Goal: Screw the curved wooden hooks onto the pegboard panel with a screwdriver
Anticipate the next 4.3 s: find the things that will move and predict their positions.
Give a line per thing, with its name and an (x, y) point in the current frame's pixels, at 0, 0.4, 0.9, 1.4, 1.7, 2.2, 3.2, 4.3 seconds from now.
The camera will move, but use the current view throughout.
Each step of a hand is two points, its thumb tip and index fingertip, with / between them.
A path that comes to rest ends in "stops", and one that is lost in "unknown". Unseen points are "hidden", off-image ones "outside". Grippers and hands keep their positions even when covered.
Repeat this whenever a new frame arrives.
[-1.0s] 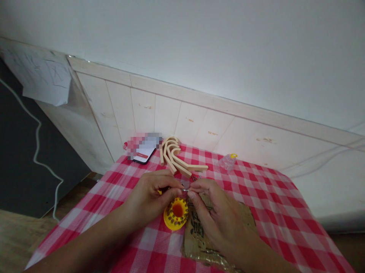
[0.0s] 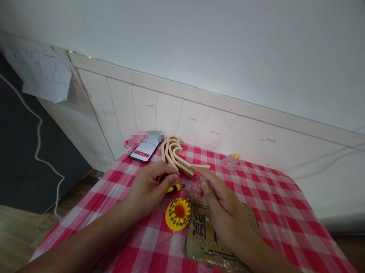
left hand: (175, 174)/(180, 177) (176, 175)/(180, 180) (176, 175)/(179, 181) (176, 175)/(179, 181) (176, 175)/(180, 179) (177, 176)/(181, 181) (184, 184)/(188, 187) (185, 188)/(188, 190)
right hand: (203, 180)/(191, 176) (195, 182)/(188, 183) (181, 192)/(174, 194) (182, 195)/(171, 197) (195, 187)/(190, 192) (194, 202)/(191, 206) (200, 185)/(190, 176) (197, 191)/(195, 192)

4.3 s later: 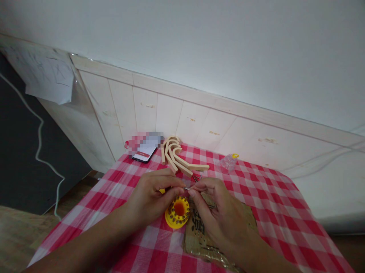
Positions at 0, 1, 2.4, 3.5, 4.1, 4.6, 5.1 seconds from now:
metal screwdriver bit: (188, 190) (186, 190) hidden (190, 193) (189, 192) (196, 185) (192, 186)
left hand: (184, 186)/(187, 188) (184, 187)/(186, 188) (187, 192)/(191, 191) (183, 192)/(189, 197) (185, 191)/(189, 199) (186, 188)/(190, 188) (186, 188)/(190, 188)
right hand: (195, 189)/(193, 190) (197, 203)/(188, 198) unknown

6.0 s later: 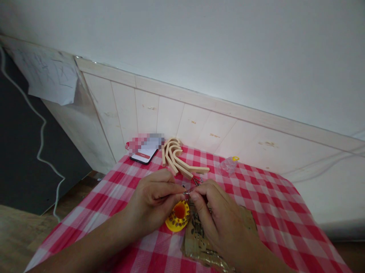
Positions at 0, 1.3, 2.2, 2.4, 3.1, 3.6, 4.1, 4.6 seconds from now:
small metal screw: (185, 194) (174, 173) (175, 173) (175, 174) (173, 173) (174, 172) hidden hidden
left hand: (186, 191)/(187, 199) (172, 173)/(176, 175) (175, 174)/(177, 176) (175, 175)/(177, 176) (173, 173)/(175, 175) (172, 173)/(176, 174) (175, 176)/(182, 178) (177, 176)/(181, 183)
right hand: (195, 194)/(191, 201) (189, 201)/(186, 202) (201, 201)/(191, 204) (197, 213)/(193, 220) (192, 216)/(193, 227) (195, 215)/(192, 219) (196, 214)/(194, 220) (198, 211)/(195, 216)

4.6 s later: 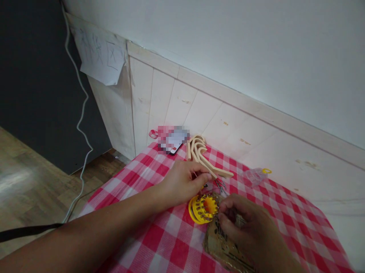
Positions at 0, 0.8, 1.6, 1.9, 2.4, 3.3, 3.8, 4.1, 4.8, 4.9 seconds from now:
metal screwdriver bit: hidden (225, 190) (223, 189) (223, 189) (221, 192) (221, 192) (221, 193) (226, 193) (283, 181) (285, 186)
left hand: (209, 175)/(212, 183) (212, 178)/(221, 180) (216, 185)/(224, 192) (215, 185)/(223, 193) (216, 186)/(221, 193) (216, 187)/(220, 195) (215, 186)/(218, 195) (216, 185)/(221, 193) (233, 154)/(233, 153) (245, 171)/(240, 168)
right hand: (225, 215)/(221, 219) (229, 191)/(224, 190) (230, 193)/(226, 193) (232, 195)/(230, 192) (228, 198)/(227, 197) (229, 195)/(227, 199) (228, 197)/(227, 198) (230, 190)/(227, 187) (277, 176)/(272, 175) (291, 183)/(288, 179)

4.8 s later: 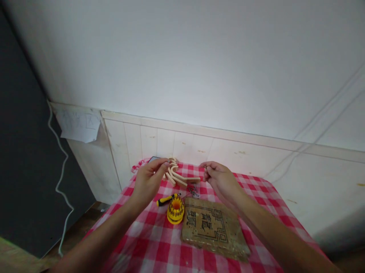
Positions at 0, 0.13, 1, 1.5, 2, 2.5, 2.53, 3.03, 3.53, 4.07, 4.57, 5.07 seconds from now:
yellow and black screwdriver handle: (167, 200) (167, 200) (167, 200) (167, 200) (172, 197) (173, 198) (174, 200) (175, 206) (174, 207) (173, 207) (168, 231) (165, 249)
metal screwdriver bit: (205, 168) (206, 170) (214, 185) (219, 195) (205, 192) (192, 184) (191, 186) (192, 193) (192, 197) (195, 194) (189, 226) (184, 249)
left hand: (170, 163)/(173, 162) (173, 169)/(175, 169) (188, 192)/(187, 194) (182, 185)/(184, 189) (167, 201)/(167, 202) (173, 204)/(176, 201) (173, 206)/(177, 202) (173, 212)/(178, 207) (171, 215)/(177, 206) (171, 215)/(176, 204) unknown
right hand: (202, 166)/(200, 167) (205, 168)/(205, 166) (218, 195)/(219, 193) (218, 189)/(221, 194) (207, 188)/(209, 196) (197, 178)/(194, 184) (196, 179)/(194, 185) (195, 187)/(192, 194) (195, 190)/(192, 191) (196, 186)/(196, 195) (209, 185)/(206, 188) (210, 193)/(207, 189)

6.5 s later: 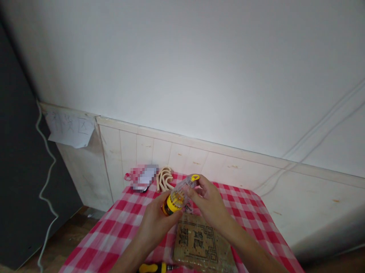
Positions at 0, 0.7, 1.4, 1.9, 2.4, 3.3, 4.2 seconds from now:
yellow and black screwdriver handle: (153, 268) (153, 268) (153, 268) (153, 268) (153, 268) (153, 271) (147, 260)
round yellow bit holder: (173, 203) (178, 203) (179, 204) (179, 204) (199, 179) (195, 179) (195, 179)
clear plastic cap with yellow loop: (186, 187) (194, 186) (193, 187) (191, 189) (206, 171) (198, 171) (198, 171)
metal screwdriver bit: hidden hidden hidden hidden hidden (177, 267) (161, 247)
left hand: (181, 209)/(181, 194) (184, 199)/(183, 187) (180, 195)/(184, 185) (182, 195)/(182, 186) (156, 196)/(155, 192) (159, 256)/(161, 243) (146, 256)/(149, 253)
right hand: (185, 185)/(185, 183) (195, 183)/(196, 179) (193, 184)/(192, 182) (191, 186)/(190, 180) (198, 173)/(206, 166) (215, 203)/(216, 197) (228, 255)/(226, 259)

